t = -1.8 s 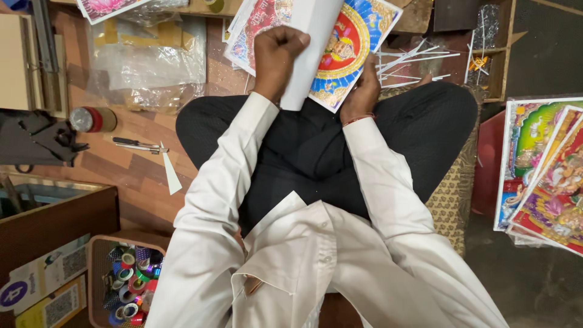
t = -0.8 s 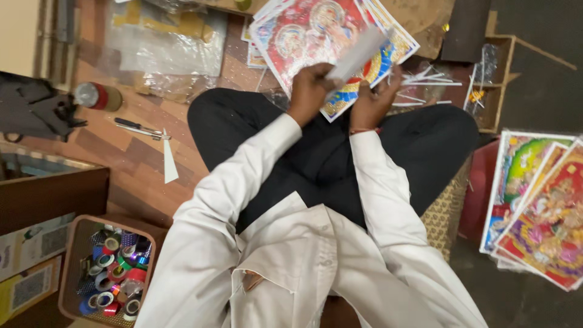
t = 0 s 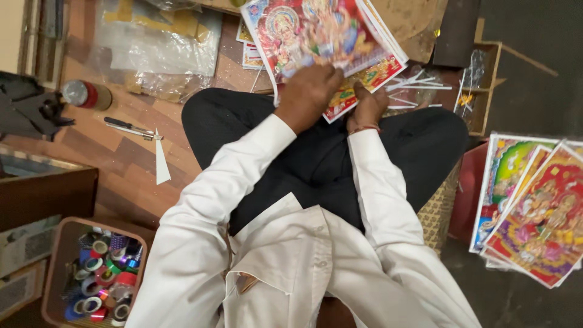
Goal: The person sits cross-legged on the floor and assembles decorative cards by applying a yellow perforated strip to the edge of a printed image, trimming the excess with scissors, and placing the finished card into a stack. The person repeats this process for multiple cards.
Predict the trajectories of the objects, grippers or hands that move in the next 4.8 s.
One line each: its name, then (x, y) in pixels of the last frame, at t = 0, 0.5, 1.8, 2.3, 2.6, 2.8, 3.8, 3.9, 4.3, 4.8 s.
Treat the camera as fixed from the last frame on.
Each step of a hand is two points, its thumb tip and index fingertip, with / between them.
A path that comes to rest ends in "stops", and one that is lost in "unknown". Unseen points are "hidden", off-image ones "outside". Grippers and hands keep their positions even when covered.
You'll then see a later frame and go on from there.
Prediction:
red print of seated goddess with three blue arches: (369, 73) outside (148, 146) (129, 140) (129, 140) (129, 140) (164, 143) stops
stack of blue prints with red oval deity design: hidden hidden (178, 112) (153, 116) stops
bunch of red prints of two deities: (308, 38) (283, 37) outside outside hidden hidden hidden hidden hidden hidden
left hand: (328, 87)/(337, 74) (344, 80)/(337, 51) (136, 156)/(111, 156) (216, 109)/(194, 92) (220, 110)/(199, 94) (218, 110)/(198, 93) (139, 140)/(98, 153) (141, 144)/(96, 158) (149, 140)/(116, 150) (135, 127)/(112, 133)
right hand: (361, 80)/(375, 70) (495, 62)/(529, 40) outside unknown

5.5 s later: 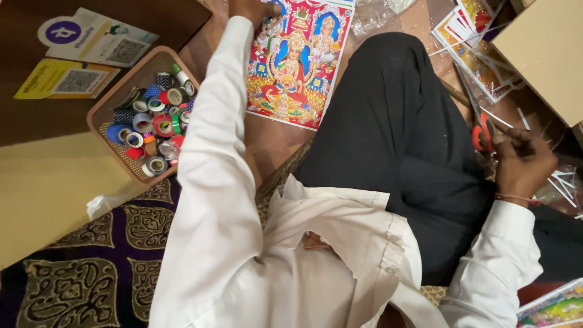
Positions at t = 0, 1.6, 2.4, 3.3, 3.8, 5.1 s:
orange-handled scissors: (480, 128) (480, 128) (480, 128) (480, 128) (480, 128) (480, 171)
red print of seated goddess with three blue arches: (294, 62) (577, 48) (573, 45) (563, 42) (553, 46) outside
left hand: (281, 6)/(267, 4) (511, 50)/outside (466, 57)/(508, 31) (467, 44)/(494, 22) (472, 38)/(505, 9) (470, 23)/(460, 36)
right hand: (498, 142)/(507, 137) (563, 93)/outside (522, 122)/(560, 110) (519, 113)/(549, 106) (522, 111)/(546, 104) (462, 173)/(481, 151)

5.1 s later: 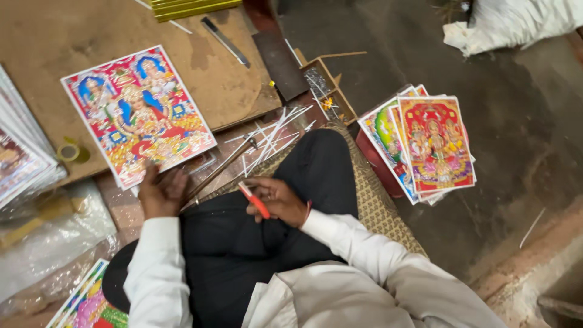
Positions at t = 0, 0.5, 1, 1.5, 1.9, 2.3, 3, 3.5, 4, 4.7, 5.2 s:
orange-handled scissors: (251, 197) (257, 192) (254, 183) (249, 186) (251, 186) (252, 187) (251, 183) (253, 180) (252, 175) (253, 173) (254, 164)
red print of seated goddess with three blue arches: (138, 114) (161, 123) (174, 131) (180, 142) (182, 145) (182, 146) (186, 142) (189, 140) (192, 134) (194, 134) (196, 137)
left hand: (147, 165)/(159, 167) (181, 166)/(185, 163) (213, 148)/(218, 144) (218, 151)/(218, 147) (218, 151)/(219, 147) (219, 151)/(220, 147) (223, 153)/(223, 148) (228, 154)/(229, 150) (231, 156)/(230, 152) (233, 157)/(231, 153) (235, 162)/(232, 156)
right hand: (251, 209)/(240, 186) (257, 197)/(249, 188) (256, 179)/(246, 186) (247, 187)/(241, 186) (246, 187)/(243, 186) (246, 190)/(244, 188) (250, 181)/(244, 183) (247, 176)/(245, 178) (246, 163)/(244, 173) (245, 161)/(247, 171) (247, 150)/(247, 163)

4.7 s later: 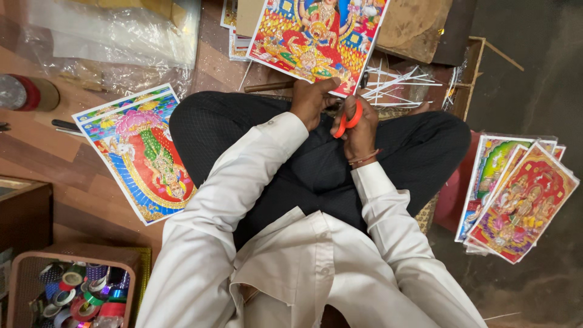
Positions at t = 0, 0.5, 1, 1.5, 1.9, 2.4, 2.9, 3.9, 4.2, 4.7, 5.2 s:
orange-handled scissors: (351, 111) (356, 104) (365, 96) (364, 94) (370, 86) (372, 82) (379, 84) (366, 100) (365, 108) (350, 131) (347, 128)
red print of seated goddess with three blue arches: (319, 29) (320, 34) (319, 42) (320, 38) (320, 43) (317, 52) (308, 28) outside (328, 11) (301, 26) (301, 38)
left hand: (336, 81)/(335, 75) (336, 87)/(335, 79) (333, 98)/(331, 89) (333, 98)/(331, 87) (331, 104)/(328, 94) (327, 111)/(322, 97) (324, 90)/(321, 87) (266, 40)/(250, 36) (321, 64)/(320, 67) (338, 65)/(341, 67) (343, 69)/(346, 71)
right hand: (353, 95)/(343, 105) (360, 85)/(347, 97) (369, 75)/(354, 83) (365, 75)/(352, 84) (371, 66)/(356, 78) (376, 61)/(364, 79) (373, 72)/(368, 81) (358, 102)/(358, 91) (370, 104)/(353, 96) (361, 128)/(335, 127) (348, 122)/(334, 119)

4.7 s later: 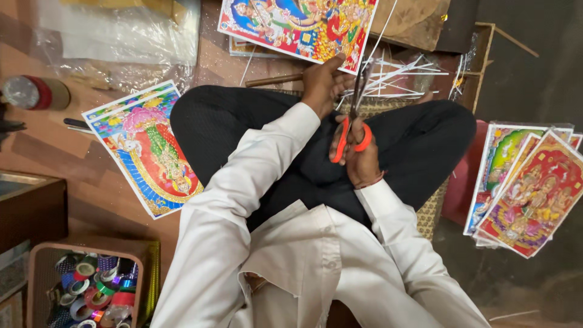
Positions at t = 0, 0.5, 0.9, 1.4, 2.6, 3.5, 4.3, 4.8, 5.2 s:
orange-handled scissors: (353, 123) (349, 119) (349, 118) (349, 118) (351, 116) (354, 111) (362, 103) (370, 98) (370, 98)
red print of seated goddess with three blue arches: (302, 18) (302, 31) (302, 30) (302, 31) (311, 26) (317, 24) (322, 25) stops
left hand: (341, 56)/(344, 59) (346, 61)/(349, 63) (346, 61)/(350, 64) (346, 61)/(350, 63) (350, 68)/(351, 75) (351, 71)/(351, 77) (352, 79)/(350, 86) stops
right hand: (363, 119)/(337, 120) (350, 113)/(337, 112) (347, 114)/(337, 112) (352, 111)/(338, 111) (351, 106)/(341, 106) (358, 95)/(344, 97) (371, 83)/(358, 95) (382, 73)/(362, 83) (381, 73)/(364, 82)

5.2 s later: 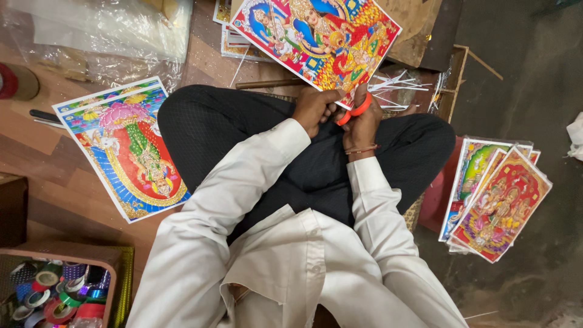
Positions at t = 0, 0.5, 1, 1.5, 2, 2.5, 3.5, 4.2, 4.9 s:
orange-handled scissors: (357, 108) (364, 101) (312, 107) (308, 94) stops
red print of seated goddess with three blue arches: (316, 36) (316, 36) (303, 19) outside (322, 0) outside (316, 1) stops
left hand: (341, 92)/(339, 99) (336, 93)/(334, 96) (250, 15)/(241, 7) (242, 20)/outside (270, 64)/(275, 36) (268, 62)/(271, 41) (281, 31)/outside (280, 39)/(259, 4) (280, 28)/outside
right hand: (369, 85)/(352, 93) (371, 86)/(359, 94) (314, 122)/(313, 104) (325, 86)/(342, 60) (343, 81)/(361, 46) (347, 70)/(361, 40) (339, 55)/(366, 31) (345, 35)/(375, 3) outside

